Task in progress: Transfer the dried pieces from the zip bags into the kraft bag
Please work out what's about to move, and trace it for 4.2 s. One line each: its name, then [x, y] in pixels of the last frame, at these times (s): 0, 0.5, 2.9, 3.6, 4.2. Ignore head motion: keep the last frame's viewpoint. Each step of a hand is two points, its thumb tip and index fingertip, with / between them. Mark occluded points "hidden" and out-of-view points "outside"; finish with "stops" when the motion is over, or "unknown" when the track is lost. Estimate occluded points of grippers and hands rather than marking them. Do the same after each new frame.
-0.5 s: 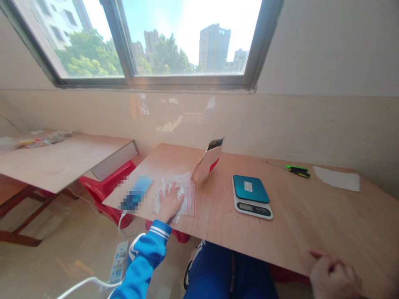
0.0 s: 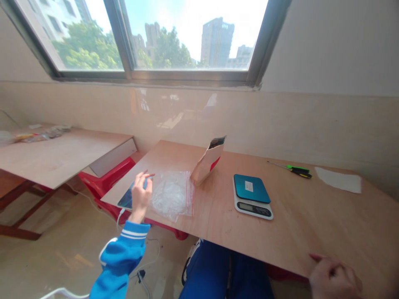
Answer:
smartphone with charging cable: [130, 196] [130, 196] [136, 190] [132, 183] [135, 185]
left hand: [148, 179]/[152, 175] [129, 180]/[132, 176] [144, 191]/[133, 184] [140, 191]/[122, 174] [144, 191]/[125, 174]
right hand: [334, 261]/[316, 255] [324, 252]/[309, 249] [324, 242]/[317, 248] [324, 243]/[315, 247] [323, 242]/[312, 243]

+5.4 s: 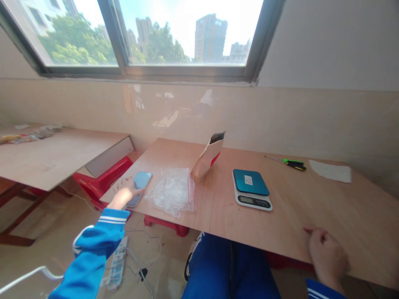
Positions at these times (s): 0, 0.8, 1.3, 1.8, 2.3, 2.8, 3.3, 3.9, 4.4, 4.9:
kraft paper bag with red label: [208, 157] [208, 157] [208, 155] [217, 163] [214, 166] [214, 166] [216, 163] [215, 167] stops
left hand: [146, 182]/[137, 175] [204, 173]/[198, 160] [221, 151]/[221, 147] [216, 175]/[229, 170] [210, 179]/[222, 180] [209, 183]/[223, 182] [214, 167]/[223, 168] [214, 181]/[228, 180] [216, 181]/[229, 181] [219, 180]/[231, 180]
right hand: [321, 229]/[311, 232] [301, 214]/[286, 211] [269, 203]/[262, 200] [246, 161]/[238, 155] [231, 167]/[226, 168] [226, 172]/[226, 174] [236, 160]/[236, 162] [232, 169]/[242, 160] [241, 168]/[247, 159] [229, 170]/[239, 163]

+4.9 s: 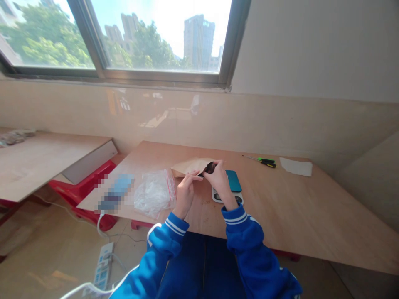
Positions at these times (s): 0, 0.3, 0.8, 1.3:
kraft paper bag with red label: [194, 168] [194, 166] [195, 159] hidden
dark dried pieces: [211, 168] [212, 167] [259, 177] [254, 197]
left hand: [192, 181]/[203, 180] [192, 181]/[202, 180] [186, 162]/[190, 160] unknown
right hand: [203, 171]/[212, 163] [205, 168]/[216, 164] [248, 178]/[263, 175] [253, 200]/[256, 196]

